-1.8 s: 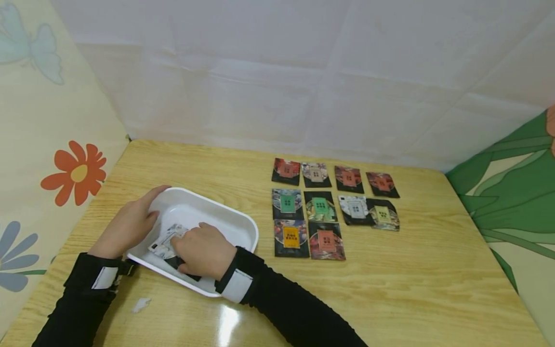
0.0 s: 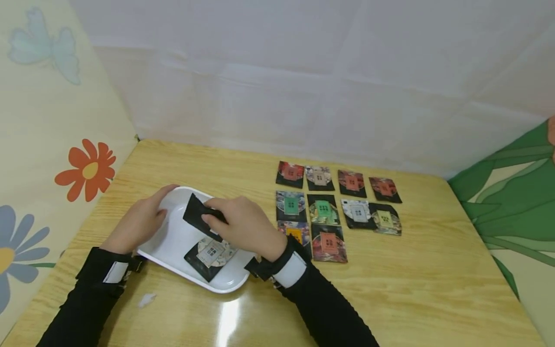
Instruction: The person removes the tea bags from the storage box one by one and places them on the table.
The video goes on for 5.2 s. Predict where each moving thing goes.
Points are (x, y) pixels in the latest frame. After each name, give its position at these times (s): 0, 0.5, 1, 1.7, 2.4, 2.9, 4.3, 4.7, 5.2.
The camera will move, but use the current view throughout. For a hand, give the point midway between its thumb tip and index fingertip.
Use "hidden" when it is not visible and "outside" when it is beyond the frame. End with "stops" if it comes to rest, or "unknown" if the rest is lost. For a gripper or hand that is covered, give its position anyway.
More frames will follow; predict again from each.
black and white tea bag: (203, 216) (268, 217) (350, 239) (365, 243) stops
black and white tea bag: (210, 255) (210, 255) (210, 255) (210, 255) (210, 255) (210, 255) (210, 247) (210, 245) (210, 239)
right hand: (213, 213) (281, 220) (362, 238) (380, 252) (368, 255) (366, 252) (208, 263) (213, 261) (219, 249)

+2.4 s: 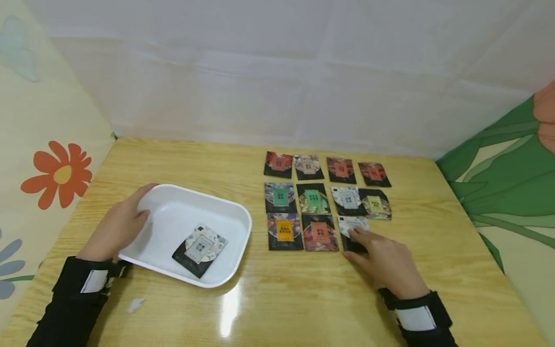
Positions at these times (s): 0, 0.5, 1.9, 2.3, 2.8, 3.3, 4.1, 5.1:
black and white tea bag: (200, 251) (200, 251) (191, 252) (192, 249) (191, 243) (195, 258) (250, 285) (396, 231)
right hand: (359, 243) (357, 240) (197, 263) (202, 261) (208, 248) (216, 253) (270, 267) (404, 232)

